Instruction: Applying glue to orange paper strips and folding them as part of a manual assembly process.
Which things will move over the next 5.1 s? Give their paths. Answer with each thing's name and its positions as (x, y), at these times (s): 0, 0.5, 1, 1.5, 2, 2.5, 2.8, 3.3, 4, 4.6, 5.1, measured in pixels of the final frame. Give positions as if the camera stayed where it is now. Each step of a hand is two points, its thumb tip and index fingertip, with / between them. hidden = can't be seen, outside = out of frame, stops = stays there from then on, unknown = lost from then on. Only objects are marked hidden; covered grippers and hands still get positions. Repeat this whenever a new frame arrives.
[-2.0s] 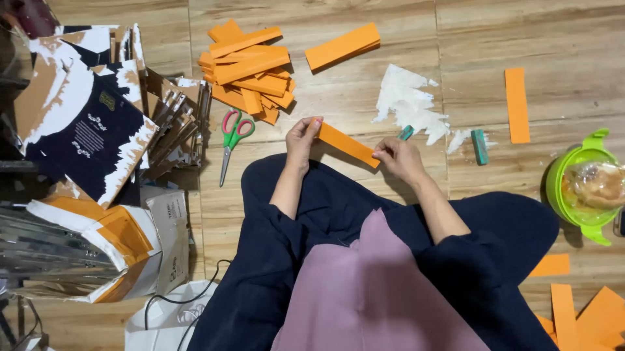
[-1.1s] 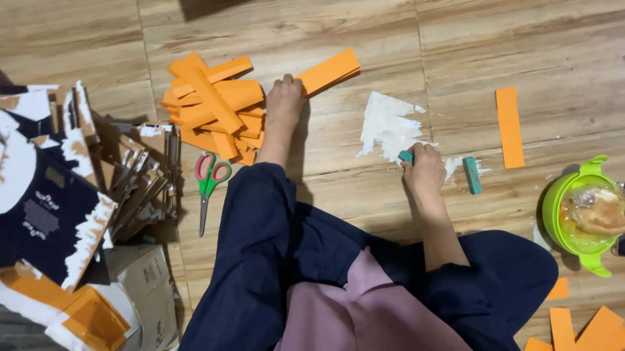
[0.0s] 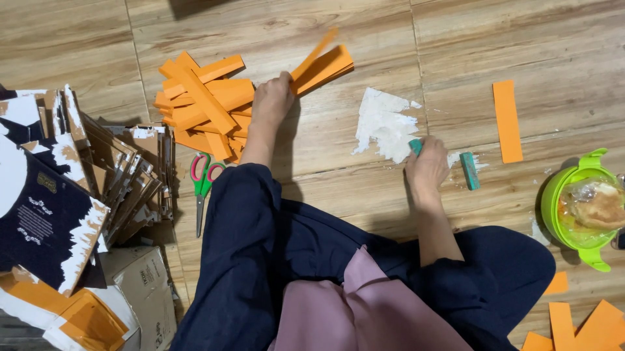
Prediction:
orange paper strip: (312, 56) (357, 151) (347, 150) (345, 146) (343, 164) (339, 161) (340, 163) (350, 155) stops
teal lighter-shaped block: (417, 148) (428, 157) stops
left hand: (285, 88)/(288, 84) (320, 158)/(323, 153) (316, 157)/(316, 143) (312, 152)/(313, 148) (305, 152)/(304, 145) (322, 163)/(321, 162) (322, 161)/(321, 163) (322, 165)/(320, 168) (318, 162)/(316, 164) (319, 163)/(303, 154) (376, 193)/(365, 154)
right hand: (413, 155)/(422, 146) (383, 148)/(381, 147) (380, 152)/(379, 146) (382, 145)/(386, 139) (346, 159)/(349, 157) (349, 157)/(351, 154) (347, 157)/(352, 155) (349, 162)/(353, 165) (347, 157)/(351, 155) (349, 157)/(356, 155) (366, 155)/(367, 153)

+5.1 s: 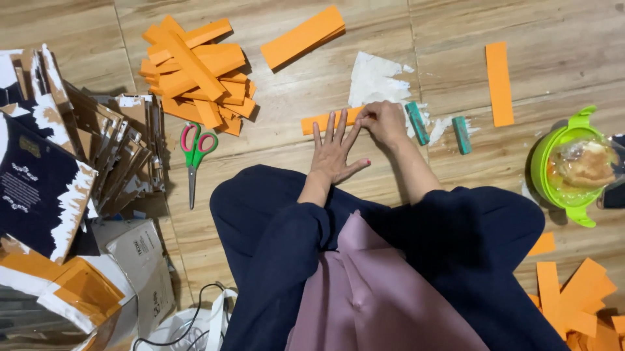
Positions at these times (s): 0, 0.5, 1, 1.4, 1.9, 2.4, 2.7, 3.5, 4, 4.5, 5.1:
orange paper strip: (341, 119) (340, 119) (340, 117) (341, 118) (341, 117) (341, 117) (338, 118) (321, 110) stops
teal lighter-shaped block: (417, 123) (417, 123) (417, 123) (417, 123) (417, 123) (417, 123) (417, 123) (417, 123) (419, 116) (329, 118) (323, 97)
right hand: (360, 124)/(361, 121) (378, 114)/(381, 114) (371, 116)/(378, 113) (374, 113)/(379, 115) (377, 113)/(386, 109) (358, 140)/(369, 110) (354, 142)/(367, 111) (333, 138)/(333, 140) (414, 122)/(424, 113) (331, 122)/(329, 116) (324, 98)/(324, 95)

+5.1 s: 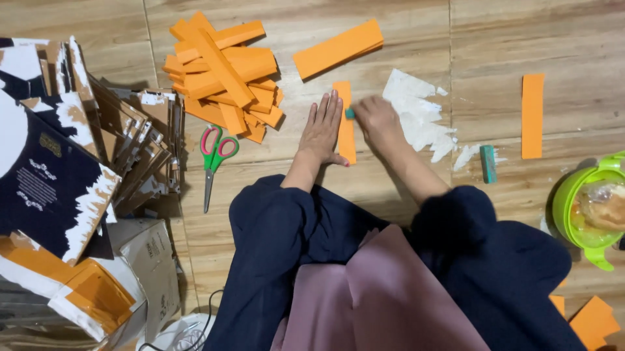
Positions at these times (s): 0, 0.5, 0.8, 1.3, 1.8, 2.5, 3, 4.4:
orange paper strip: (346, 123) (347, 129) (347, 127) (348, 123) (338, 132) (239, 76) stops
orange paper strip: (337, 48) (337, 48) (337, 48) (337, 48) (337, 48) (337, 48) (344, 51) (369, 139)
teal lighter-shaped block: (353, 114) (366, 168) (361, 175) (355, 91) (430, 107) (447, 120) stops
left hand: (348, 164)/(340, 100) (346, 168)/(340, 104) (346, 165)/(341, 103) (349, 165)/(342, 101) (333, 122)/(334, 123) (313, 86)/(310, 63) (310, 79)/(307, 73) (333, 148)/(333, 140)
right hand: (353, 114)/(353, 111) (366, 169)/(366, 163) (363, 174)/(360, 168) (356, 92)/(356, 87) (427, 111)/(433, 99) (393, 135)/(404, 112) (392, 135)/(402, 113) (391, 133)/(392, 130)

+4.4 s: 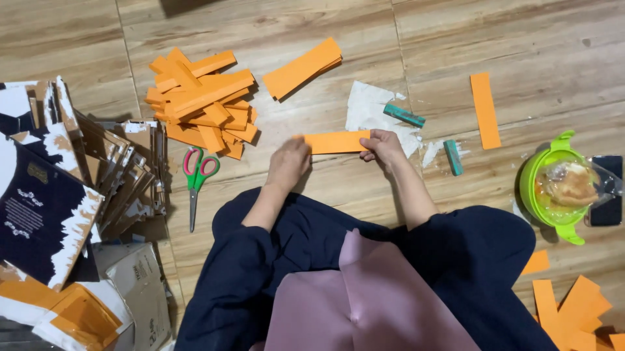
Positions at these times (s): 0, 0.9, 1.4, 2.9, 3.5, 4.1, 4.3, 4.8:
orange paper strip: (337, 142) (321, 135) (323, 153) (335, 163) (334, 146) stops
left hand: (309, 157)/(307, 150) (298, 151)/(296, 142) (314, 159)/(316, 156) (310, 168)/(307, 171) (309, 156)/(307, 156) (307, 158)/(306, 157) stops
right hand: (362, 141)/(362, 138) (338, 150)/(351, 121) (335, 152)/(332, 150) (335, 166)/(343, 170) (333, 151)/(336, 152) stops

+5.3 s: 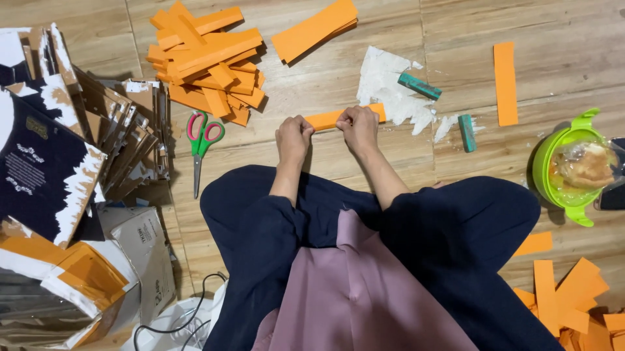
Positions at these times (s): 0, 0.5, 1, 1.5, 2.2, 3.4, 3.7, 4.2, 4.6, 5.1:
left hand: (312, 131)/(308, 133) (314, 132)/(305, 123) (352, 161)/(346, 120) (356, 157)/(350, 116) (356, 156)/(350, 116) (351, 158)/(333, 117) (308, 135)/(307, 121) (306, 129)/(304, 129) (339, 129)/(347, 108) (330, 123)/(329, 120)
right hand: (336, 125)/(341, 125) (337, 126)/(341, 126) (345, 123)/(341, 122) (361, 117)/(364, 118) (369, 115)/(375, 115) (340, 144)/(355, 110) (342, 143)/(357, 110) (343, 142)/(358, 110) (342, 143)/(358, 109) (355, 126)/(357, 122)

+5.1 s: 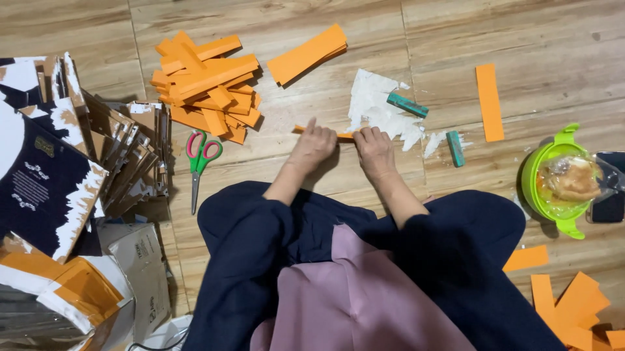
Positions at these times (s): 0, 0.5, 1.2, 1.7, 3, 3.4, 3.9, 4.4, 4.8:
orange paper strip: (337, 135) (327, 119) (329, 131) (331, 132) (335, 134) (334, 134) (334, 152) (236, 60) (214, 57)
teal lighter-shaped block: (407, 105) (407, 105) (359, 123) (346, 134) (346, 166) (344, 153) (356, 97) (408, 104) (414, 115)
left hand: (329, 137)/(328, 134) (334, 138)/(340, 114) (337, 154)/(332, 113) (338, 156)/(334, 115) (336, 168)/(326, 114) (335, 168)/(325, 113) (330, 137)/(341, 120) (219, 69)/(224, 59) (296, 67)/(294, 64)
right hand: (353, 140)/(354, 136) (336, 147)/(345, 141) (361, 131)/(361, 119) (349, 140)/(349, 131) (354, 169)/(351, 163) (350, 155)/(349, 149) (358, 105)/(360, 95) (399, 112)/(413, 97) (384, 118)/(401, 99)

